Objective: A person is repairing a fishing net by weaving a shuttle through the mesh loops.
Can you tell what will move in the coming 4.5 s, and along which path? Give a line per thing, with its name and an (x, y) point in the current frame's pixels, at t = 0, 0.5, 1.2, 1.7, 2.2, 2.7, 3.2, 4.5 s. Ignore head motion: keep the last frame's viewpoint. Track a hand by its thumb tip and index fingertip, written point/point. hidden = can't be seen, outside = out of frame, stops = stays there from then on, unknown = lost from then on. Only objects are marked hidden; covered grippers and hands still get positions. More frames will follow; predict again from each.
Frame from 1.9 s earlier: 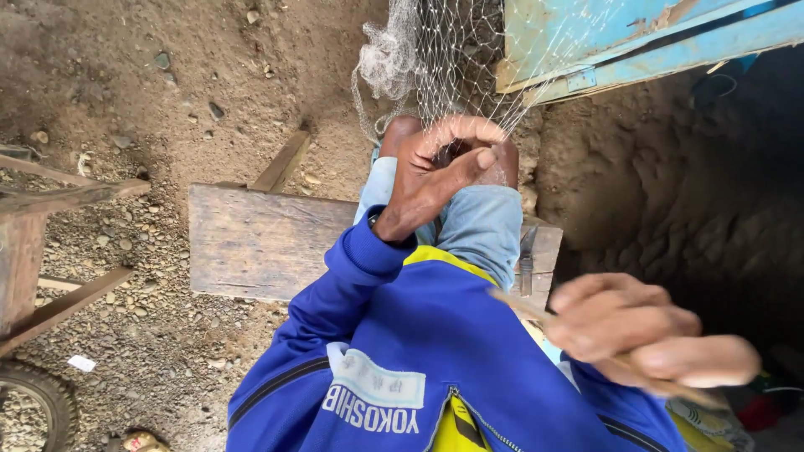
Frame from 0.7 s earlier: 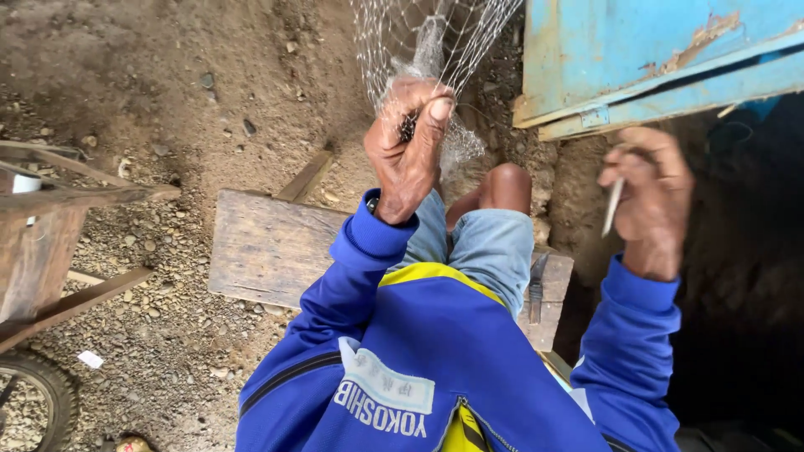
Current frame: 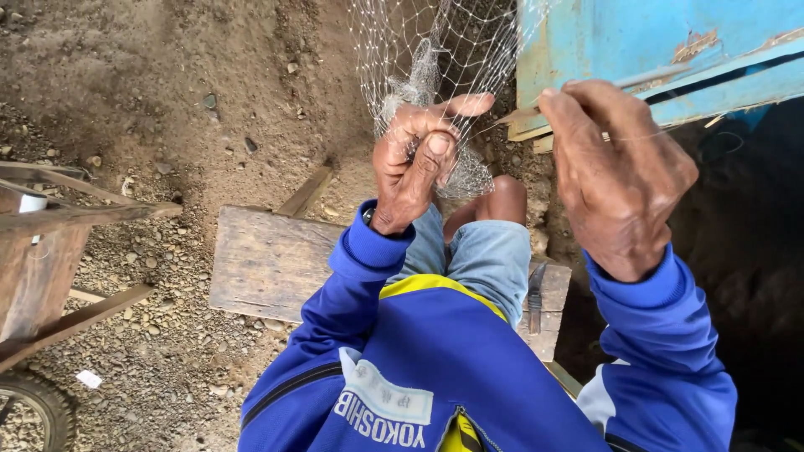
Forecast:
white fishing net: (440, 69) (442, 68) (440, 75) (444, 72) (465, 92) (487, 113) (487, 117) (452, 103)
slim netting shuttle: (590, 98) (615, 55) (488, 163) (596, 246) (638, 309) hidden hidden hidden
left hand: (440, 140)/(457, 153) (446, 145)/(458, 144) (431, 139)/(443, 138) (435, 141)/(442, 147) (454, 154)/(462, 161) (481, 163)/(487, 170) (507, 184)/(506, 175) (472, 167)/(473, 168)
right hand: (564, 94)/(549, 92) (552, 77)/(546, 77) (476, 216)/(470, 233) (636, 302)/(636, 304) (685, 278)/(668, 266) (527, 287)/(518, 272) (515, 295)/(506, 279) (434, 240)/(418, 224)

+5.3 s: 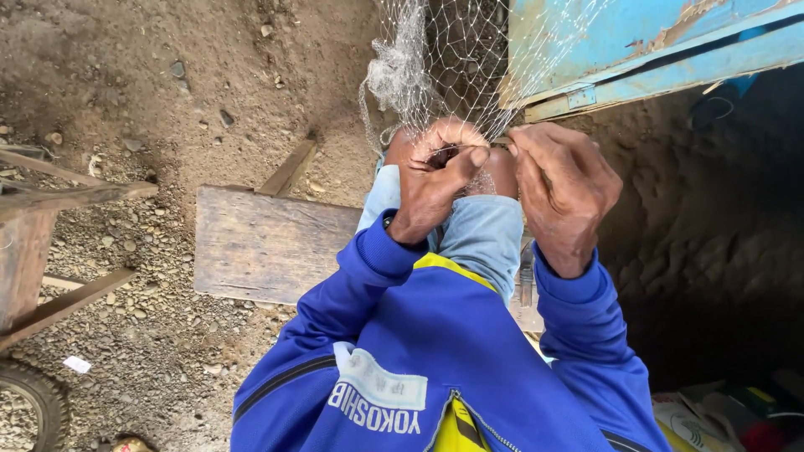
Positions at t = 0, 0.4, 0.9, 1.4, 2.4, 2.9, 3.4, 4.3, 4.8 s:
white fishing net: (460, 65) (461, 70) (464, 74) (464, 65) (472, 81) (476, 96) (477, 99) (477, 93) (474, 89)
slim netting shuttle: (534, 136) (566, 103) (585, 78) (517, 123) (482, 295) (464, 287) (461, 284) (541, 259) (484, 328)
left hand: (491, 149)/(488, 148) (487, 154)/(481, 151) (495, 148)/(489, 158) (501, 144)/(502, 144) (490, 152)/(489, 153) (495, 171)/(495, 167) (495, 171)/(496, 167) (502, 168)/(496, 157) (493, 180)/(491, 172)
right hand: (512, 137)/(510, 132) (523, 128)/(515, 118) (536, 108)/(531, 117) (505, 181)/(509, 178) (464, 267)/(454, 267) (445, 258)/(435, 259) (442, 255)/(432, 254) (542, 266)/(531, 250) (492, 335)/(466, 319)

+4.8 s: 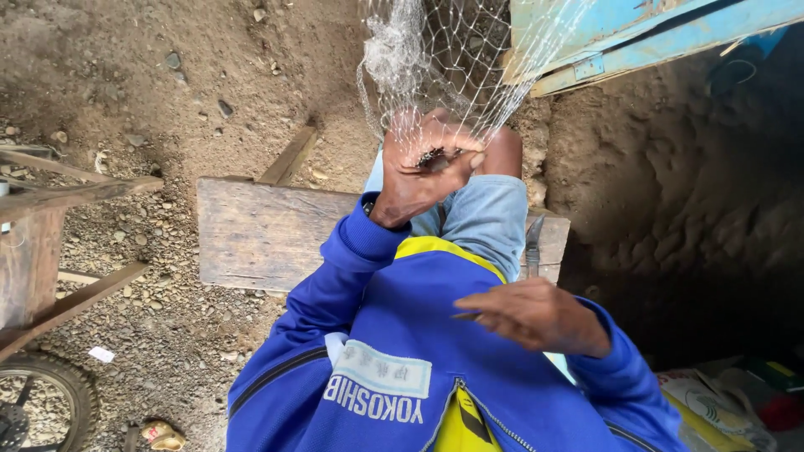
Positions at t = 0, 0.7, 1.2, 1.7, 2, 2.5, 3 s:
white fishing net: (457, 65) (442, 49) (444, 52) (443, 52) (445, 49) (447, 49) (438, 44)
slim netting shuttle: (475, 315) (550, 111) (548, 103) (541, 98) (492, 118) (464, 323) (626, 188)
left hand: (482, 162)/(478, 153) (475, 134)/(467, 142) (481, 143)/(478, 139) (483, 143)/(480, 139) (490, 134)/(486, 130) (484, 120)/(476, 129) (447, 104)/(461, 95)
right hand: (483, 322)/(456, 306) (566, 103)/(565, 94) (511, 119)/(505, 113) (500, 131)/(502, 110) (486, 172)/(483, 165) (458, 276)/(445, 271) (634, 166)/(623, 161)

